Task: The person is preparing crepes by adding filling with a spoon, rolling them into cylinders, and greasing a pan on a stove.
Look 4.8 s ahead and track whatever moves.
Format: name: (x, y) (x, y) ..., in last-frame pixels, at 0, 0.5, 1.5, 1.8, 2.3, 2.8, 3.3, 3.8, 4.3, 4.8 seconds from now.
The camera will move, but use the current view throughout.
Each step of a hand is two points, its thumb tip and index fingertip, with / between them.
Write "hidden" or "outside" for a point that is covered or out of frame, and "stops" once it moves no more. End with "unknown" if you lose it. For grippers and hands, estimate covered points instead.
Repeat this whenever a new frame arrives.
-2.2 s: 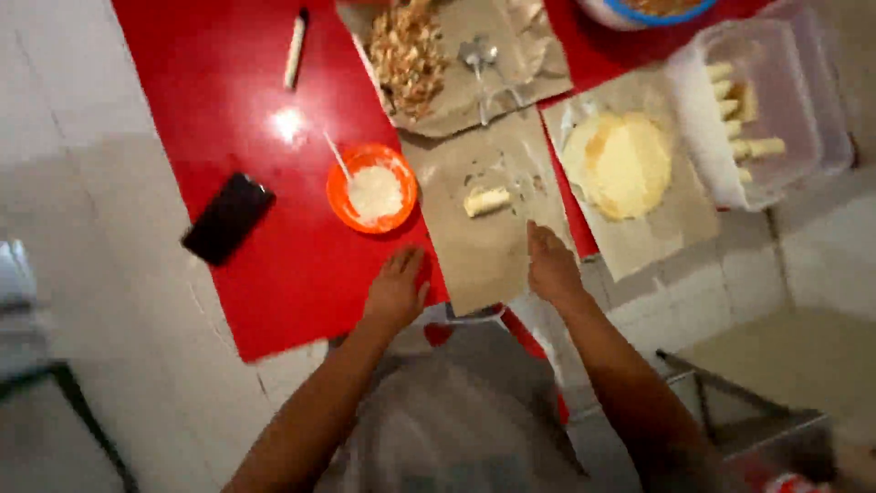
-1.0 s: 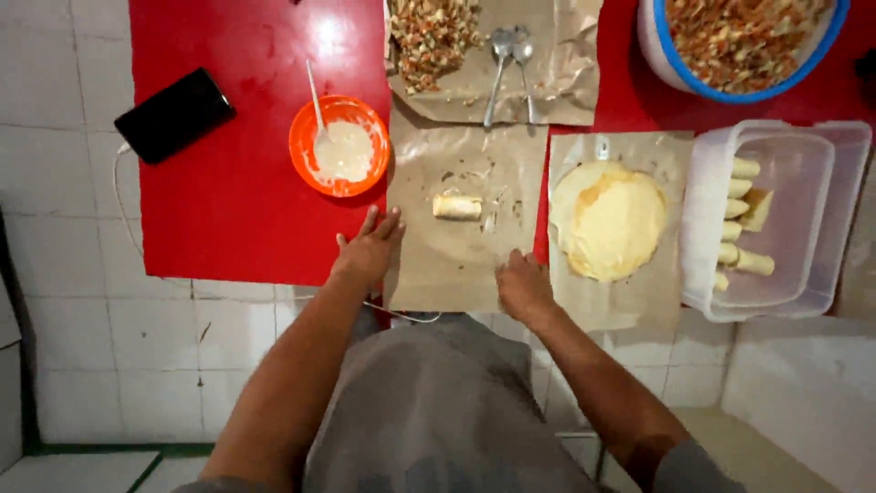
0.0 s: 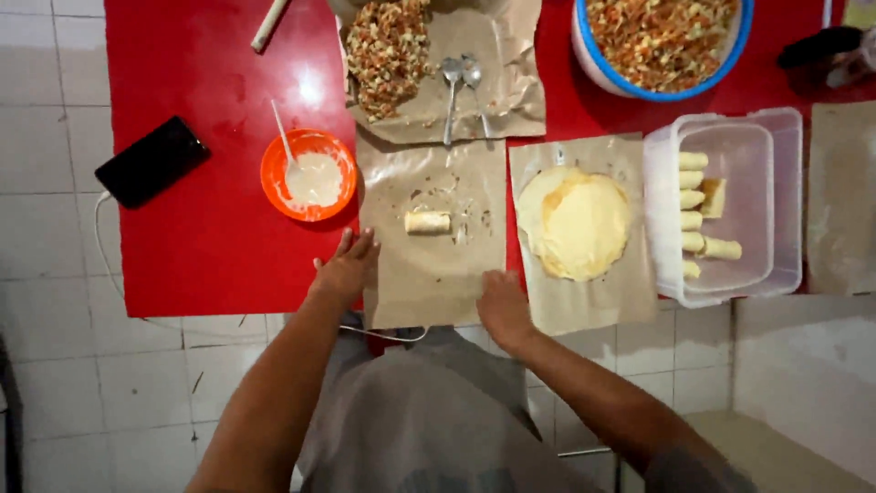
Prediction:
rolled filled crepe: (427, 222) (427, 222) (427, 222) (427, 222) (427, 222) (436, 222) (437, 225) (416, 238) (210, 361) outside
left hand: (351, 274)/(376, 247) (350, 275)/(376, 247) (356, 274)/(377, 246) (364, 278)/(377, 244) (382, 255)/(381, 237) (432, 235)/(433, 209) (426, 232)/(429, 216) (407, 251)/(404, 229) (216, 377)/(216, 355) outside
right hand: (492, 294)/(489, 297) (503, 299)/(474, 276) (507, 294)/(490, 273) (504, 300)/(490, 270) (506, 321)/(503, 299) (512, 342)/(511, 325) (506, 336)/(503, 320) (451, 297)/(447, 285) (380, 317)/(373, 310) (143, 400)/(144, 391)

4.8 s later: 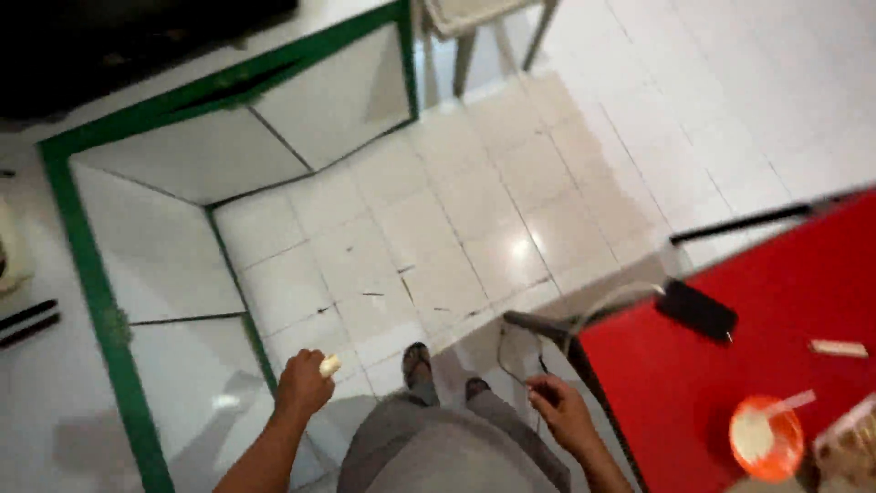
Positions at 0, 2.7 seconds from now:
rolled filled crepe: (328, 366) (330, 175)
left hand: (325, 377)/(323, 364) (340, 167)/(335, 177)
right hand: (530, 394)/(526, 384) outside

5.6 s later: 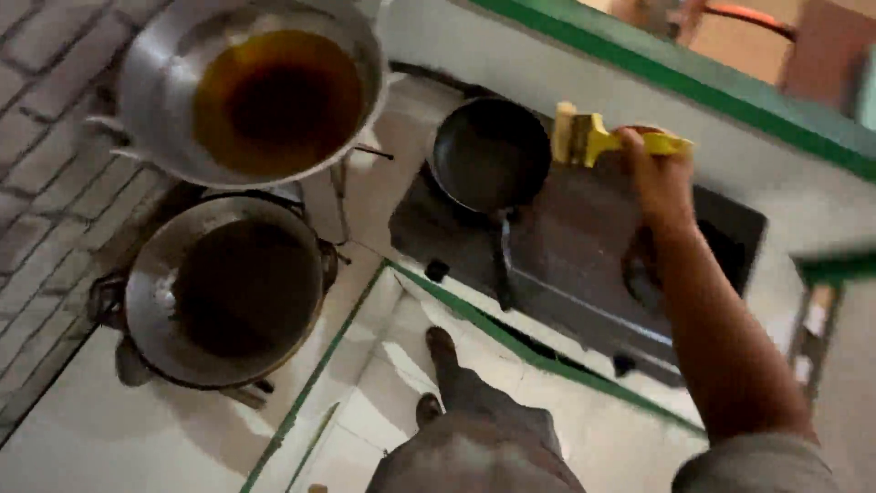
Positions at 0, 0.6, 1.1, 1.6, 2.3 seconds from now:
rolled filled crepe: hidden hidden (486, 475) outside (594, 490)
yellow-handled pastry brush: (613, 140) outside outside outside hidden
right hand: (618, 140)/(618, 141) outside outside outside/(742, 489) (605, 476)/(571, 436)

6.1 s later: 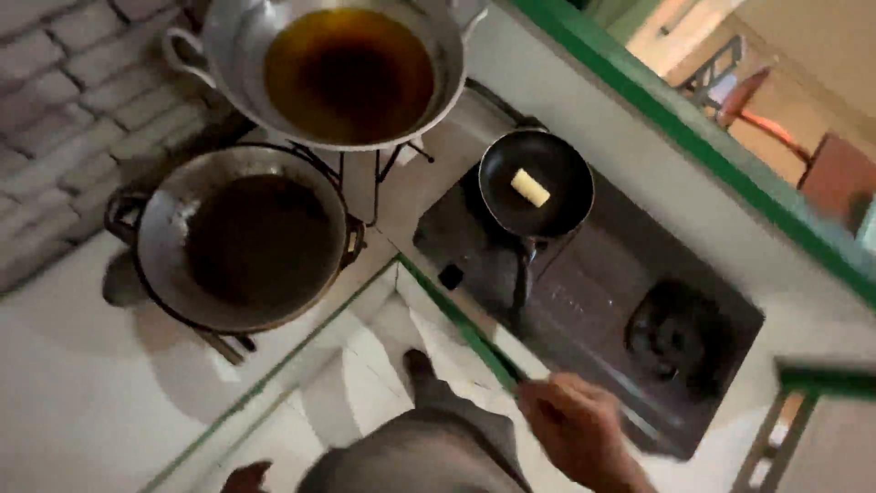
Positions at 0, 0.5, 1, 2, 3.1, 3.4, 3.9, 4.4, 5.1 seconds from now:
right hand: (527, 396)/(521, 391) outside outside outside outside outside outside outside outside

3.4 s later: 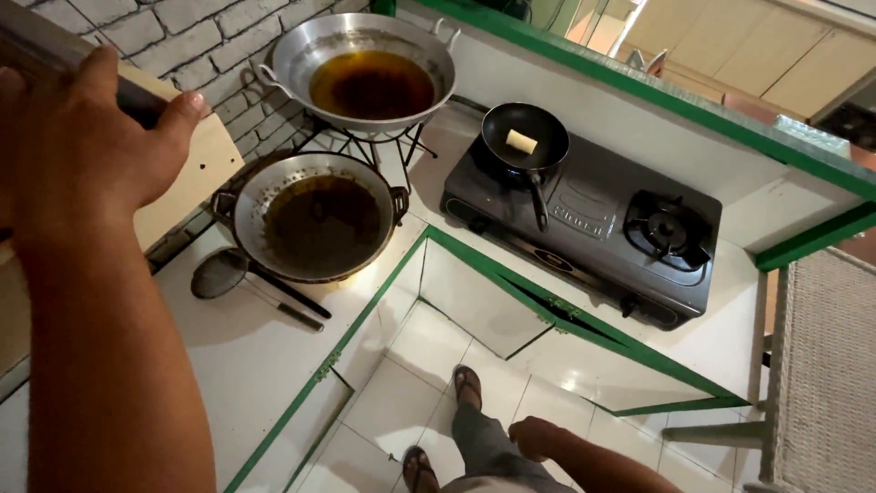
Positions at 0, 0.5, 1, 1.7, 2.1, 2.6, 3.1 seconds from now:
left hand: (193, 96)/(110, 61) (192, 100)/(119, 75) (191, 99)/(114, 70) (195, 104)/(119, 82) stops
right hand: (528, 446)/(514, 442) (526, 447)/(508, 427) (520, 450)/(507, 428) (497, 445)/(501, 430) (512, 456)/(501, 432) (507, 450)/(498, 435) (511, 449)/(500, 435)

